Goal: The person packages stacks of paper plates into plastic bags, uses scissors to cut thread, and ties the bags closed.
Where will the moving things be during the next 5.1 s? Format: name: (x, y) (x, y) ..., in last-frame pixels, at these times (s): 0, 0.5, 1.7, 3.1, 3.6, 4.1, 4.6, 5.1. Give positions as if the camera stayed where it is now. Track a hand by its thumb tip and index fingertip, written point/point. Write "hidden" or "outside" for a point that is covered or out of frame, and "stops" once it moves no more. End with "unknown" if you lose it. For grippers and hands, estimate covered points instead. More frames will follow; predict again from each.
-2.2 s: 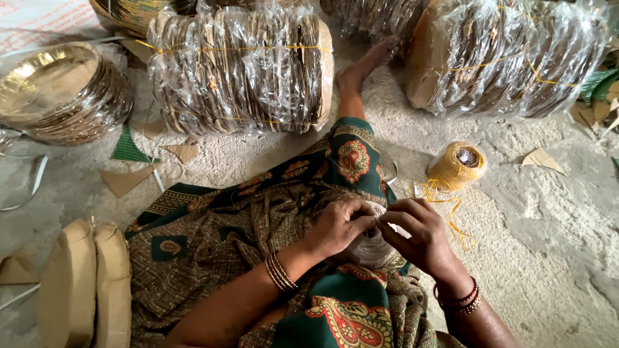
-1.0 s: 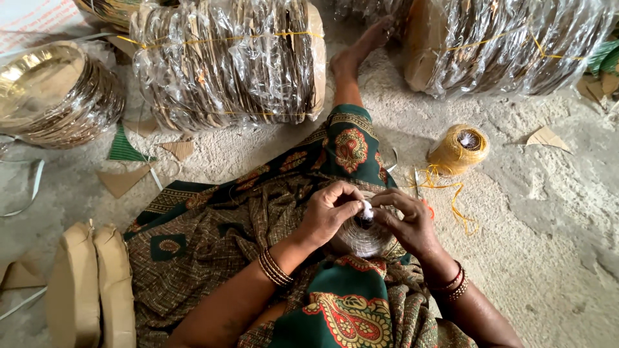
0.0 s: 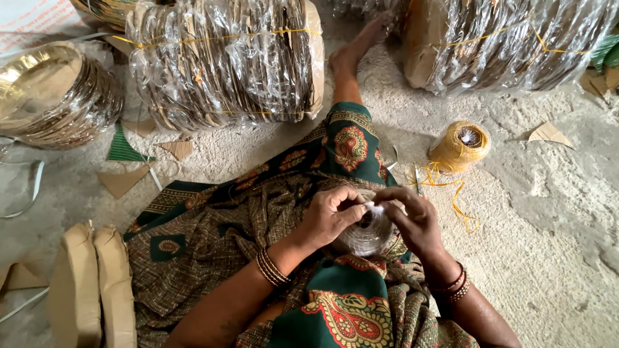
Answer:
left hand: (364, 209)/(363, 205) (361, 204)/(366, 200) (360, 202)/(364, 197) (358, 199)/(361, 199) (353, 196)/(357, 198) (358, 200)/(360, 202) (364, 204)/(364, 204) (373, 225)/(368, 198)
right hand: (382, 209)/(379, 202) (380, 198)/(375, 204) (373, 209)/(370, 201) (376, 209)/(378, 198) (381, 208)/(387, 196) (376, 209)/(383, 196) (386, 208)/(385, 206) (403, 197)/(394, 196)

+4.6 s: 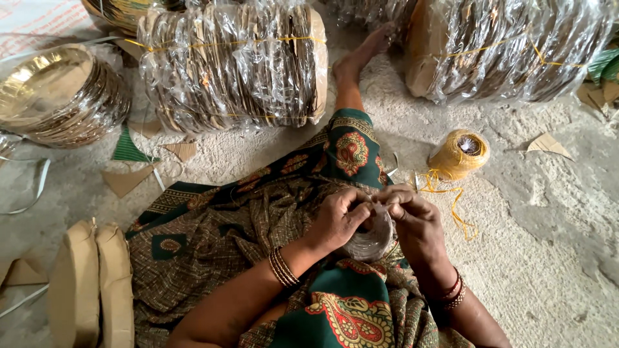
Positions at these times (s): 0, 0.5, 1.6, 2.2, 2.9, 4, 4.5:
white thread spool in mesh sleeve: (368, 232) (361, 230) (231, 167) (254, 177) (247, 183) (259, 182) (250, 182)
left hand: (368, 205)/(367, 205) (377, 224)/(373, 197) (255, 183)/(230, 163) (274, 197)/(262, 195) (256, 198)/(252, 195) (256, 178)/(250, 175) (233, 175)/(234, 179)
right hand: (390, 209)/(389, 206) (408, 196)/(399, 196) (251, 152)/(251, 158) (262, 156)/(262, 155) (260, 184)/(249, 176) (264, 160)/(264, 162) (269, 159)/(266, 156)

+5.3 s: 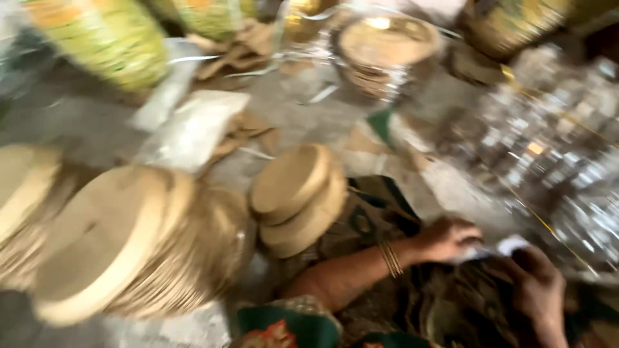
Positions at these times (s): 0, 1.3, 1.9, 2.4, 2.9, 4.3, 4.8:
white thread spool in mesh sleeve: (484, 249) (472, 254) (469, 258) (463, 257) (466, 255) (463, 258) (471, 263)
left hand: (482, 248)/(478, 240) (473, 258)/(470, 250) (465, 250)/(466, 246) (460, 248)/(465, 245) (463, 247)/(467, 242) (442, 225)/(446, 211) (462, 269)/(460, 262)
right hand: (502, 260)/(509, 258) (503, 270)/(504, 254) (487, 272)/(488, 267) (477, 263)/(477, 257) (479, 265)/(473, 262) (512, 264)/(502, 265) (537, 262)/(524, 260)

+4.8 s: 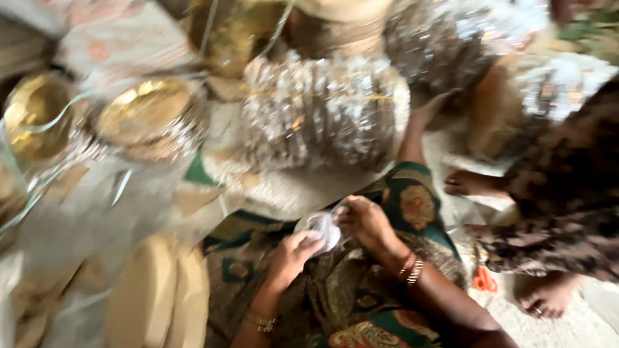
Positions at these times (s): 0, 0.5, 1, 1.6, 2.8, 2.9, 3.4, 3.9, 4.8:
white thread spool in mesh sleeve: (321, 233) (321, 230) (315, 225) (320, 222) (324, 228) (326, 229) (316, 232) (314, 228) (307, 221)
left hand: (319, 242)/(316, 237) (292, 223)/(298, 229) (279, 218)/(285, 221) (275, 211)/(279, 213) (306, 227)/(305, 231) (302, 223)/(305, 230) (290, 222)/(293, 228) (293, 215)/(296, 223) (282, 210)/(285, 214)
right hand: (351, 198)/(345, 203) (341, 203)/(346, 210) (335, 214)/(335, 217) (336, 210)/(335, 220) (354, 205)/(353, 212) (353, 208)/(352, 215) (331, 227)/(333, 217) (333, 212)/(324, 203) (320, 208)/(316, 206)

